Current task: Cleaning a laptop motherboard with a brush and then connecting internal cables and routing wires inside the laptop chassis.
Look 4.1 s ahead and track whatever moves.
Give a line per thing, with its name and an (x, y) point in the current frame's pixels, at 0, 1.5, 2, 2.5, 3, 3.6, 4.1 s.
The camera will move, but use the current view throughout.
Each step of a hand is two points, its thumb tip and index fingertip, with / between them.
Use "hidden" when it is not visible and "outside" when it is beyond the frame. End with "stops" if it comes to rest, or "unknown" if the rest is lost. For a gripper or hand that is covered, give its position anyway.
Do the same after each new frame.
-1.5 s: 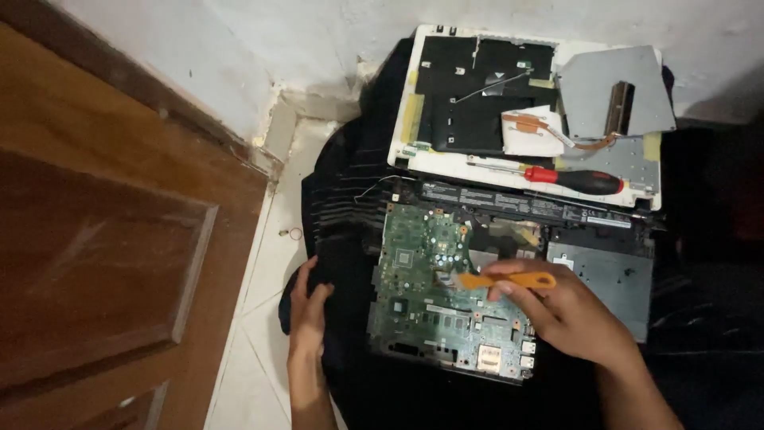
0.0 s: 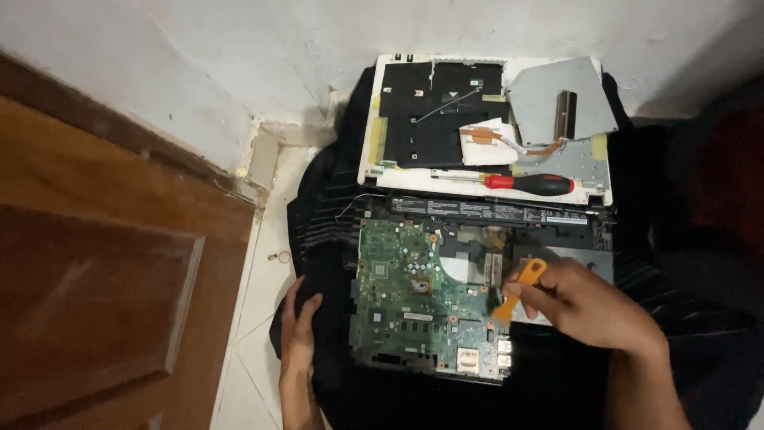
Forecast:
orange-handled brush: (517, 290) (497, 358) (528, 310) (495, 353) (483, 316) (483, 310) (471, 326)
left hand: (315, 300)/(308, 279) (373, 245)/(375, 222) (372, 246)/(375, 227) (373, 238)/(374, 219) (373, 234)/(374, 214) (374, 238)/(375, 217) (373, 242)/(373, 223)
right hand: (512, 291)/(527, 316) (503, 371)/(489, 367) (528, 326)/(517, 308) (497, 366)/(485, 362) (481, 325)/(475, 315) (480, 322)/(469, 308) (477, 340)/(462, 328)

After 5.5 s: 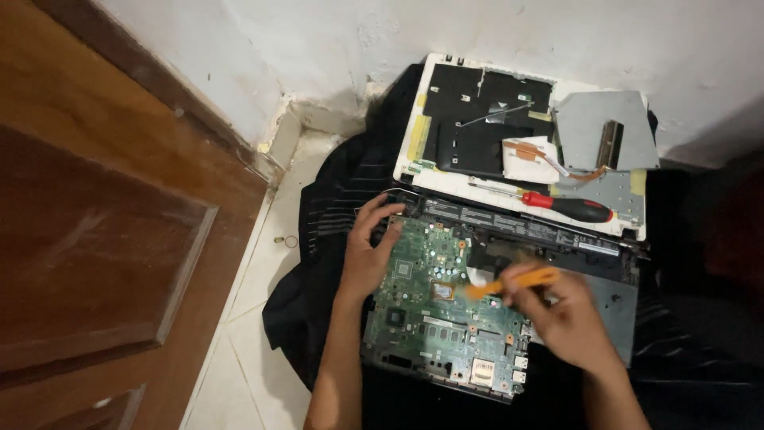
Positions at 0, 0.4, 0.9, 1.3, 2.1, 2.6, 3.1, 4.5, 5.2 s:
orange-handled brush: (507, 283) (477, 292) (496, 237) (487, 238) (466, 236) (457, 228) (427, 244) (480, 303) (534, 342)
left hand: (401, 230)/(405, 210) (398, 229)/(400, 210) (397, 233)/(398, 210) (397, 232)/(399, 210) (395, 227)/(401, 206) (393, 221)/(400, 209) (376, 210)/(395, 202) (394, 216)/(400, 205) (408, 210)/(410, 198)
right hand: (508, 297)/(501, 282) (482, 300)/(471, 291) (499, 239)/(493, 228) (490, 239)/(483, 235) (465, 236)/(458, 237) (458, 230)/(452, 227) (425, 249)/(417, 250) (480, 303)/(473, 300) (531, 348)/(524, 343)

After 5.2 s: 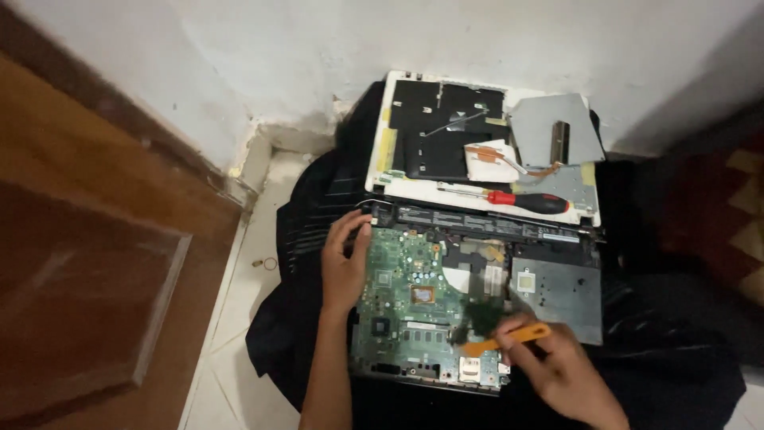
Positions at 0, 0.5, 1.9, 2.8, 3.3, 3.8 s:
orange-handled brush: (501, 340) (563, 361) (579, 306) (530, 205) (622, 269) (631, 261)
green laptop motherboard: (426, 312) (426, 312) (448, 272) (424, 171) (441, 149) (441, 149)
thin white cable: (374, 201) (374, 201) (374, 201) (374, 201) (374, 201) (356, 207)
left hand: (369, 232)/(371, 220) (377, 226)/(373, 212) (354, 353)/(337, 300) (290, 327)/(284, 316) (335, 244)/(313, 220) (344, 220)/(338, 235)
right hand: (500, 347)/(492, 343) (551, 356)/(532, 361) (565, 304)/(549, 305) (508, 220)/(505, 223) (656, 235)/(605, 271) (637, 258)/(608, 286)

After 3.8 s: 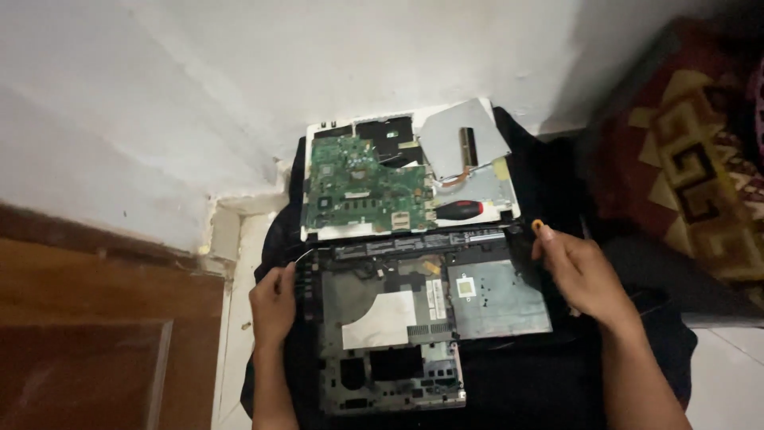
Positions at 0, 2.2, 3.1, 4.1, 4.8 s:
orange-handled brush: (543, 236) (495, 177) stops
thin white cable: (303, 256) (433, 325) (449, 335) (428, 309) (441, 312)
black tweezers: hidden hidden hidden (462, 236) (371, 283)
left hand: (292, 270)/(292, 285) (392, 408)/(368, 360) unknown
right hand: (546, 232)/(537, 266) (419, 356)/(424, 349) (487, 294)/(484, 283) (498, 247)/(485, 233) (463, 294)/(436, 276)

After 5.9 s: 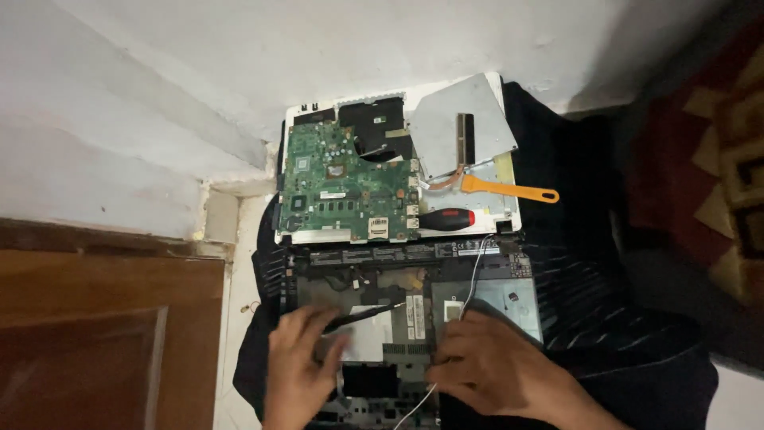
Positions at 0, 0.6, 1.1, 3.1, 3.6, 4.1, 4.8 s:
thin white cable: (446, 356) (450, 351) (452, 341) (411, 382) (418, 375) (382, 343) (372, 361)
black tweezers: (358, 317) (395, 205) (421, 126) (407, 151) stops
left hand: (343, 345)/(338, 318) (344, 253)/(349, 238) (390, 142)/(405, 127) unknown
right hand: (432, 385)/(441, 385) (432, 381)/(436, 377) (436, 371)/(435, 369) (417, 381)/(403, 369) (421, 381)/(417, 375) (450, 343)/(442, 334) (461, 354)/(450, 340)

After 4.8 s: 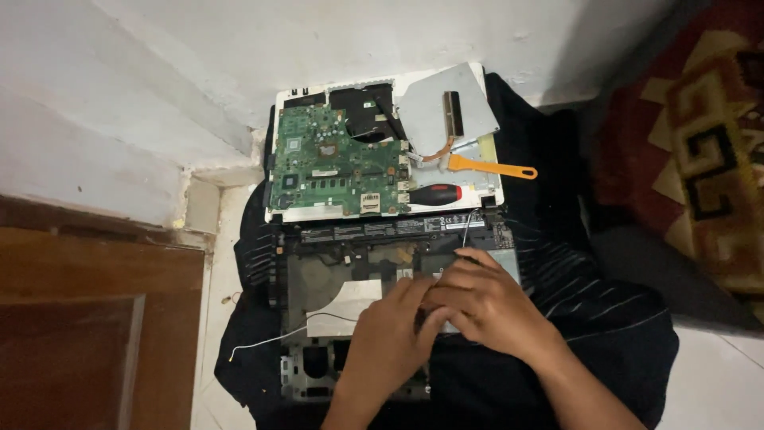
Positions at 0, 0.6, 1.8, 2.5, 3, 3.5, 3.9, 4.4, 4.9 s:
thin white cable: (356, 319) (416, 303) (372, 277) (369, 272) (364, 262) (361, 256) (411, 265) (401, 257) (400, 258)
left hand: (445, 314)/(430, 279) (410, 308)/(409, 314) (365, 284)/(362, 283) (360, 280)/(357, 279) (355, 270)/(351, 270) (352, 265)/(348, 263) (421, 278)/(411, 253) (405, 258)/(406, 256) (408, 257)/(408, 250)
right hand: (442, 309)/(431, 297) (466, 285)/(466, 272) (436, 294)/(447, 244) (437, 293)/(455, 238) (436, 294)/(457, 241) (437, 299)/(455, 245) (437, 302)/(455, 242) (441, 298)/(453, 241) (444, 292)/(457, 238)

